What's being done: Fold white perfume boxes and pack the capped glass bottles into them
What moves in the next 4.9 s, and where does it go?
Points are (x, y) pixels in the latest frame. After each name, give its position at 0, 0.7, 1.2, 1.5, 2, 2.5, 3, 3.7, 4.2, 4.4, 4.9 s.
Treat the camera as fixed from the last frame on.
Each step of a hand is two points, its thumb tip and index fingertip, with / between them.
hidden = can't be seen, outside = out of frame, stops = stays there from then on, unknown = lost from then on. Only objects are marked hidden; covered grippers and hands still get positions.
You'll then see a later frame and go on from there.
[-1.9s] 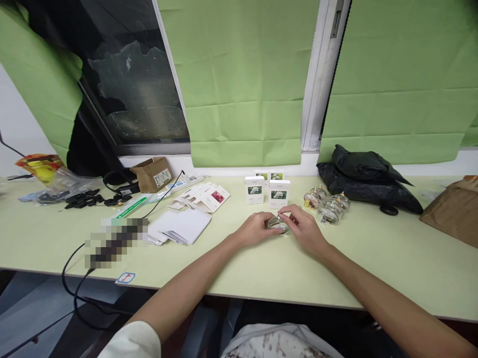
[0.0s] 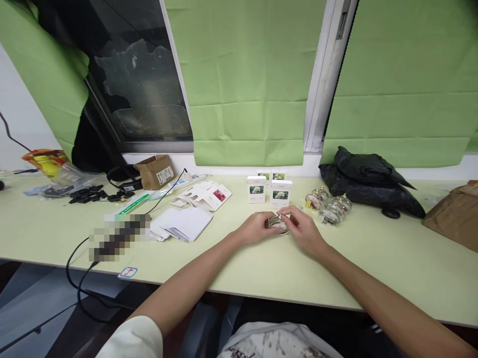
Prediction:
small metallic bottle cap: hidden hidden hidden hidden hidden (299, 212) (299, 212) (298, 213) (286, 207) (283, 210) (282, 212)
right hand: (285, 217)/(281, 216) (282, 215)/(280, 216) (283, 215)/(278, 214) (282, 214)/(280, 214) (283, 213)/(279, 213) (286, 211)/(283, 211) (298, 212)/(295, 202) (293, 214)/(294, 211) (289, 213)/(285, 204) (285, 216)/(280, 207) (283, 218)/(280, 209)

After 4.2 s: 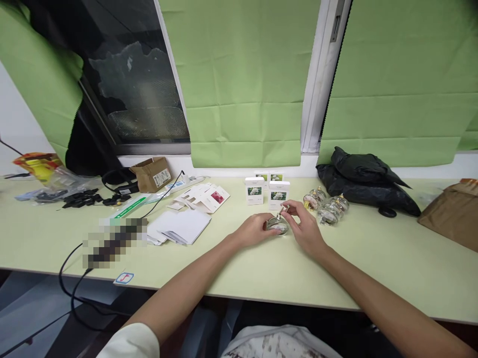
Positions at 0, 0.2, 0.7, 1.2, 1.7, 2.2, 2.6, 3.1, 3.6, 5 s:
right hand: (286, 213)/(283, 205) (283, 217)/(278, 208) (281, 219)/(277, 210) (281, 220)/(277, 211) (281, 220)/(277, 212) (281, 220)/(277, 213) (281, 220)/(278, 215) (281, 220)/(277, 215) (281, 220)/(277, 215) (279, 218)/(279, 220)

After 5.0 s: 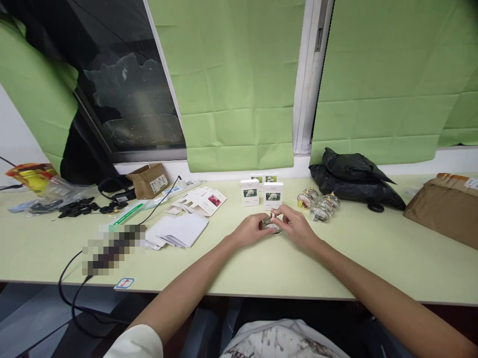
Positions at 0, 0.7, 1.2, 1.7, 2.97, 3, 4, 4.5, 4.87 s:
left hand: (276, 230)/(269, 228) (278, 235)/(273, 224) (247, 201)/(241, 197) (251, 204)/(237, 190) (250, 204)/(244, 197) (250, 204)/(244, 197) (257, 210)/(258, 196) stops
right hand: (274, 218)/(274, 220) (274, 219)/(272, 211) (278, 217)/(276, 209) (279, 215)/(276, 207) (273, 220)/(278, 218) (273, 220)/(278, 218) (274, 219)/(283, 221) stops

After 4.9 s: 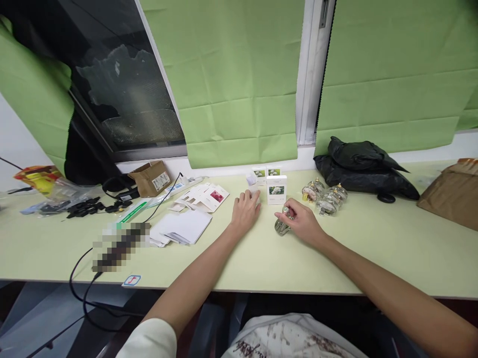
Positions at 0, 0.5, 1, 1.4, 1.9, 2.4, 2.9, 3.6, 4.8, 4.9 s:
round glass perfume bottle: (282, 226) (282, 226) (283, 226) (283, 225) (281, 228) (280, 221) (283, 217) (285, 213) (281, 207) (281, 206)
small metallic bottle cap: (286, 211) (286, 211) (287, 210) (287, 210) (285, 212) (285, 207) (287, 204) (292, 202) (298, 200) (298, 200)
white perfume box with green picture: (253, 187) (251, 187) (246, 186) (247, 188) (243, 189) (246, 191) (248, 191) (260, 195) (269, 207) (268, 207)
left hand: (258, 205)/(259, 193) (252, 203)/(255, 191) (249, 200)/(249, 188) (244, 196)/(240, 191) (247, 195)/(240, 192) (249, 196)/(243, 193) (250, 198)/(244, 195) (250, 201)/(255, 190) (266, 214)/(272, 203) (266, 214)/(272, 202)
right hand: (278, 213)/(288, 215) (278, 213)/(288, 215) (280, 213)/(288, 215) (279, 213)/(288, 215) (282, 216)/(280, 214) (281, 212)/(284, 213) (284, 209)/(286, 207) (288, 205)/(290, 205) (294, 204)/(292, 199) (293, 204)/(292, 200)

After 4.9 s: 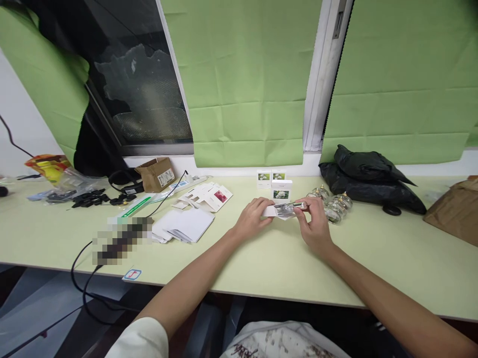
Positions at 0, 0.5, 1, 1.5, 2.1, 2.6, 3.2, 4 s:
white perfume box with green picture: (272, 211) (276, 212) (286, 219) (286, 222) (286, 223) (285, 222) (285, 222) (284, 213)
left hand: (270, 217)/(276, 206) (283, 219)/(283, 209) (287, 219)/(286, 214) (286, 224)/(287, 214) (286, 225)/(286, 214) (285, 226)/(286, 215) (284, 225)/(286, 215) (280, 220)/(281, 211)
right hand: (298, 209)/(297, 205) (299, 208)/(298, 207) (297, 210)/(297, 190) (290, 214)/(289, 195) (289, 215)/(289, 198) (288, 217)/(287, 200) (286, 217)/(285, 207) (287, 219)/(287, 213)

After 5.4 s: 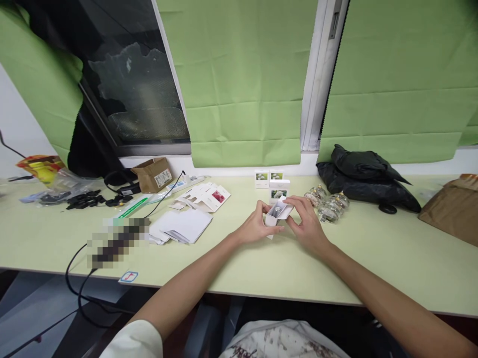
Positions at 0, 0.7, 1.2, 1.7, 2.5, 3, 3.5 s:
left hand: (284, 229)/(270, 214) (284, 230)/(271, 210) (282, 225)/(275, 201) (278, 219)/(273, 200) (281, 223)/(276, 212) (283, 226)/(279, 209) (283, 226)/(274, 207)

